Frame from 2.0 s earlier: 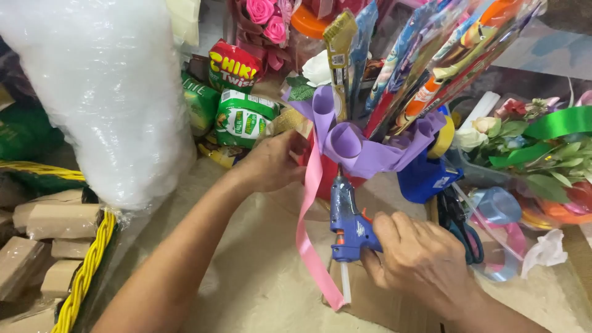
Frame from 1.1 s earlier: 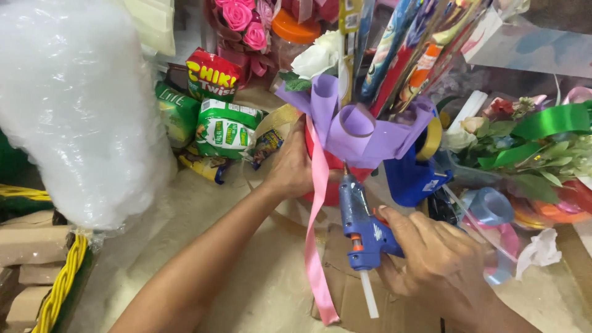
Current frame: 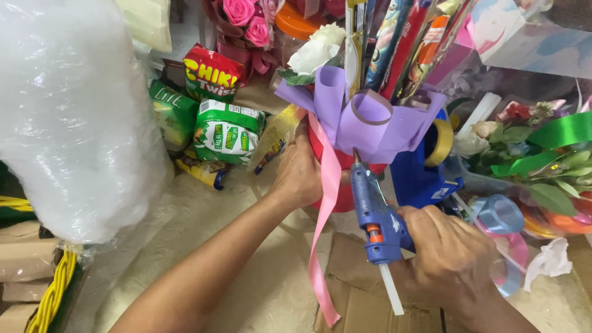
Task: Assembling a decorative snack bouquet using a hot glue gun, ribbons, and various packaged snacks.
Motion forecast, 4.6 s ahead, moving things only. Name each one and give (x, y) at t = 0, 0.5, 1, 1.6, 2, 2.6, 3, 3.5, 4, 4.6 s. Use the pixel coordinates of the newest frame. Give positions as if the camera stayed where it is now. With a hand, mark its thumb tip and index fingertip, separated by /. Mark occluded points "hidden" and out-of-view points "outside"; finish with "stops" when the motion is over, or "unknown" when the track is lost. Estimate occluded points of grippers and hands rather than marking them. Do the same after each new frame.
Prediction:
blue hot glue gun: (377, 222) (381, 230) (366, 260) (373, 272) (384, 274) (385, 282) (383, 271) (378, 265) (378, 267) (383, 273)
snack bouquet in red pot with purple wrap: (359, 100) (363, 105) (373, 144) (374, 151) stops
left hand: (350, 169)/(305, 116) (357, 177)/(312, 119) (345, 194)/(314, 139) (360, 286)/(355, 287) outside outside outside (402, 330)/outside (396, 331)/outside outside
right hand: (381, 232)/(396, 214) (388, 244)/(399, 221) (388, 271)/(386, 243) (379, 276)/(394, 255) (384, 273)/(396, 253) (385, 280)/(393, 252) (390, 260)/(395, 251) (392, 257)/(393, 252) (412, 259)/(411, 279) (398, 262)/(400, 259)

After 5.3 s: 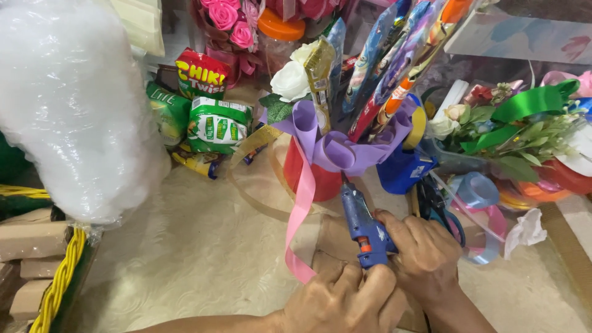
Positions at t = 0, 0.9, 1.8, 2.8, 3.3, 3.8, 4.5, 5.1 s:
blue hot glue gun: (366, 231) (344, 220) (337, 219) (335, 219) (357, 238) (368, 232) (379, 232) (382, 230)
left hand: (378, 276)/(370, 299) (360, 266)/(357, 290) (349, 255)/(350, 286) (352, 260)/(352, 286) (373, 286)/(375, 314) (380, 277)/(374, 303) (391, 279)/(384, 296) (397, 276)/(391, 304)
right hand: (374, 232)/(378, 212) (362, 215)/(359, 205) (356, 207)/(356, 208) (356, 207)/(365, 223) (368, 237)/(370, 216) (379, 235)/(380, 218) (386, 229)/(396, 242) (379, 230)/(396, 235)

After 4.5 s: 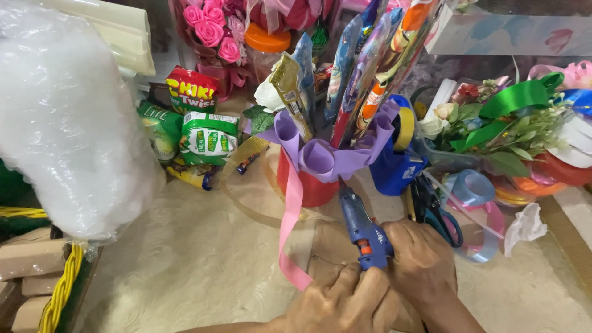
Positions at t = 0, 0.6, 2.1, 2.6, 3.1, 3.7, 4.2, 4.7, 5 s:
blue hot glue gun: (365, 234) (369, 232) (384, 229) (388, 231) (375, 236) (378, 241) (356, 234) (362, 238) (367, 236)
left hand: (374, 280)/(370, 297) (380, 276)/(377, 305) (398, 274)/(394, 296) (411, 276)/(403, 295) (393, 278)/(383, 303) (386, 281)/(391, 315) (362, 277)/(362, 303) (368, 281)/(369, 314) (377, 280)/(372, 307)
right hand: (374, 231)/(385, 243) (367, 232)/(385, 236) (381, 227)/(386, 211) (387, 230)/(394, 227) (367, 241)/(380, 228) (376, 250)/(378, 220) (350, 241)/(366, 218) (361, 245)/(385, 243) (358, 249)/(373, 220)

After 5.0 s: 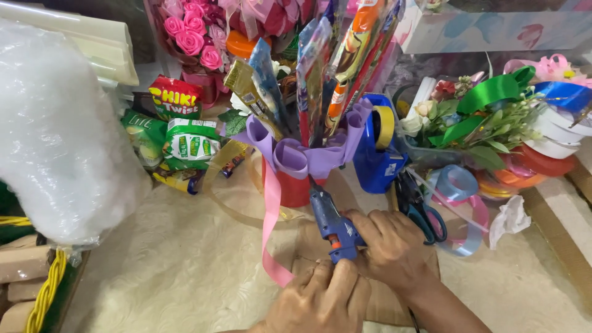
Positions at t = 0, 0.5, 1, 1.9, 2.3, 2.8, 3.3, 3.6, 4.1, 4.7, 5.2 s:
blue hot glue gun: (336, 229) (342, 228) (348, 225) (407, 283) (444, 290) (414, 293) (406, 287) (396, 289) stops
pink satin ribbon strip: (271, 213) (271, 213) (271, 213) (271, 213) (271, 213) (271, 213) (271, 213) (276, 228) (282, 201) (302, 202) (311, 199)
left hand: (342, 271)/(341, 298) (352, 269)/(348, 294) (357, 268)/(359, 291) outside (345, 301)/(344, 261) (349, 320)/(337, 257) (294, 244)/(288, 220) (281, 213)/(275, 207) (296, 249)/(296, 226) (279, 198)/(251, 162) (308, 193)/(253, 141)
right hand: (331, 243)/(347, 215) (346, 230)/(367, 233) (344, 237)/(367, 226) (412, 297)/(418, 259) (457, 299)/(454, 281) (434, 322)/(428, 284) (433, 306)/(439, 279) (383, 288)/(380, 253) (278, 216)/(297, 211) (305, 211)/(313, 215) (319, 205)/(326, 213)

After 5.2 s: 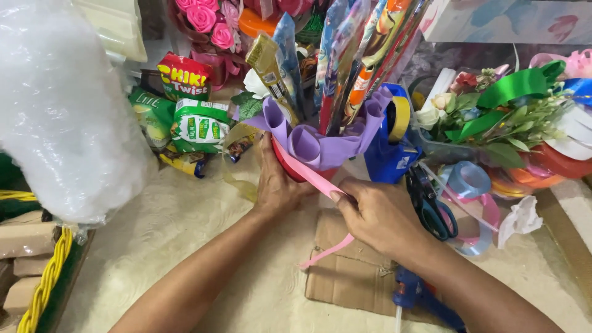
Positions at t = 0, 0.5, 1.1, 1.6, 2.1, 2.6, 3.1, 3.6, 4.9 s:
pink satin ribbon strip: (328, 190) (333, 182) (340, 171) (347, 166) (345, 160) (348, 160) (346, 158) (348, 159) (350, 154)
right hand: (337, 197)/(343, 205) (347, 189)/(349, 199) (350, 174)/(354, 180) (360, 169)/(363, 174) (363, 163)/(364, 168) (366, 161)/(366, 165) (367, 157)/(365, 163) (369, 158)/(366, 164) (367, 157)/(377, 164)

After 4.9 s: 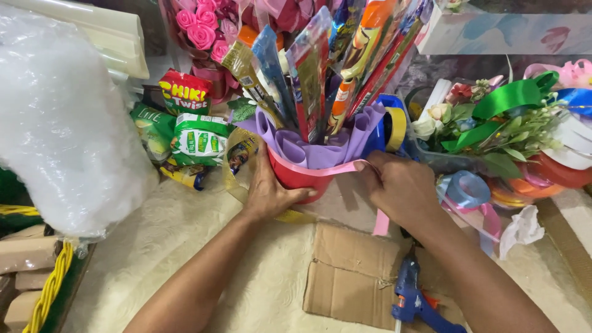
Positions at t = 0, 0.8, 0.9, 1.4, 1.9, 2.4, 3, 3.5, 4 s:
snack bouquet in red pot with purple wrap: (313, 124) (314, 123) (313, 123) (308, 118) (305, 115) (297, 108) (290, 105) (297, 108) (293, 114)
pink satin ribbon strip: (344, 167) (346, 166) (347, 166) (344, 172) (322, 195) (291, 194) (270, 194) (262, 186) (256, 197)
left hand: (312, 194)/(261, 134) (314, 182)/(248, 135) (320, 192)/(247, 140) (310, 190)/(265, 138) (314, 189)/(251, 141) (302, 177)/(256, 123) (315, 175)/(273, 115) (307, 178)/(295, 123) (290, 167)/(284, 123)
right hand: (362, 169)/(372, 176) (363, 166)/(371, 172) (365, 168)/(372, 172) (372, 187)/(370, 191) (332, 235)/(338, 219) (350, 182)/(347, 163) (300, 207)/(299, 200) (277, 206)/(279, 205) (271, 233)/(279, 220)

